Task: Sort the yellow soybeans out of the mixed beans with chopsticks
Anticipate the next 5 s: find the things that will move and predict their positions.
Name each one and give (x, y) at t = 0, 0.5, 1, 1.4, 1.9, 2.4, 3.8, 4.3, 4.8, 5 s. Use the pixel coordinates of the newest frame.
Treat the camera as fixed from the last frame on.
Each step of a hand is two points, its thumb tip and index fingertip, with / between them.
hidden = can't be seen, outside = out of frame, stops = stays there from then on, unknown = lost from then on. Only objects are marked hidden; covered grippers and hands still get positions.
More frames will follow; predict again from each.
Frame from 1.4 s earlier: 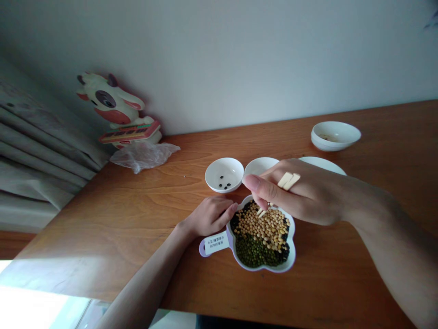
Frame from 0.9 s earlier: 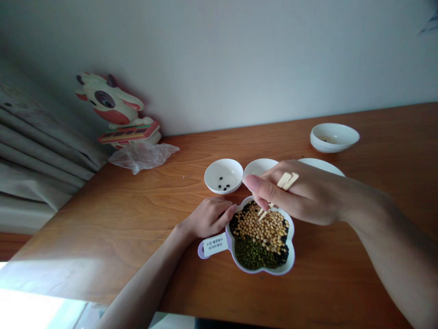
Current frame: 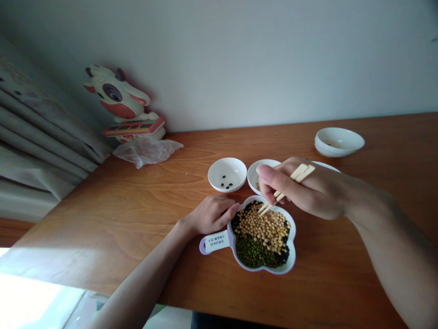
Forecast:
pair of wooden chopsticks: (285, 189) (286, 188) (284, 190) (283, 192) (281, 193) (281, 192) (286, 196) (280, 199) (280, 197) (303, 185)
right hand: (257, 176)/(274, 208) (261, 175)/(274, 206) (256, 178)/(274, 208) (257, 180)/(273, 210) (254, 180)/(273, 210) (253, 179)/(271, 209) (253, 186)/(276, 213) (246, 191)/(273, 216) (246, 189)/(270, 213) (271, 170)/(284, 206)

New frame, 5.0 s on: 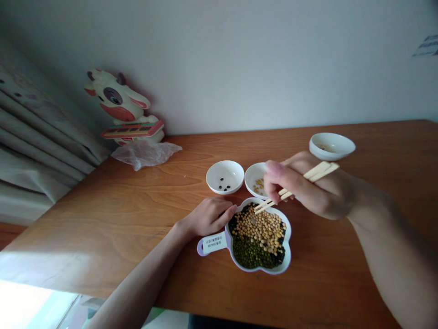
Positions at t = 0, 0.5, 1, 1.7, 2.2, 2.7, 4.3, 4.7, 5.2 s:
pair of wooden chopsticks: (296, 186) (342, 155) (285, 191) (275, 197) (273, 198) (313, 174) (275, 200) (277, 196) (274, 200)
right hand: (266, 172)/(279, 207) (315, 126)/(307, 170) (257, 177)/(273, 209) (246, 184)/(267, 212) (243, 187)/(266, 213) (280, 154)/(287, 196) (243, 188)/(265, 214) (246, 186)/(268, 213) (243, 191)/(266, 214)

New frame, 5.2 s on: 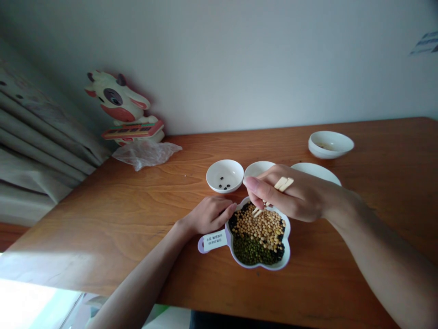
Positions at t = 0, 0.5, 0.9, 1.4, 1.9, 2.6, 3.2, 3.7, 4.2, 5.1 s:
pair of wooden chopsticks: (272, 196) (273, 196) (273, 196) (340, 156) (332, 160) (273, 197) (276, 195) (272, 196) (272, 197) (350, 146)
right hand: (241, 188)/(265, 211) (244, 185)/(266, 211) (242, 186)/(265, 210) (307, 128)/(302, 177) (300, 135)/(300, 178) (242, 189)/(265, 213) (244, 186)/(267, 211) (240, 189)/(266, 212) (240, 189)/(266, 211) (323, 118)/(313, 164)

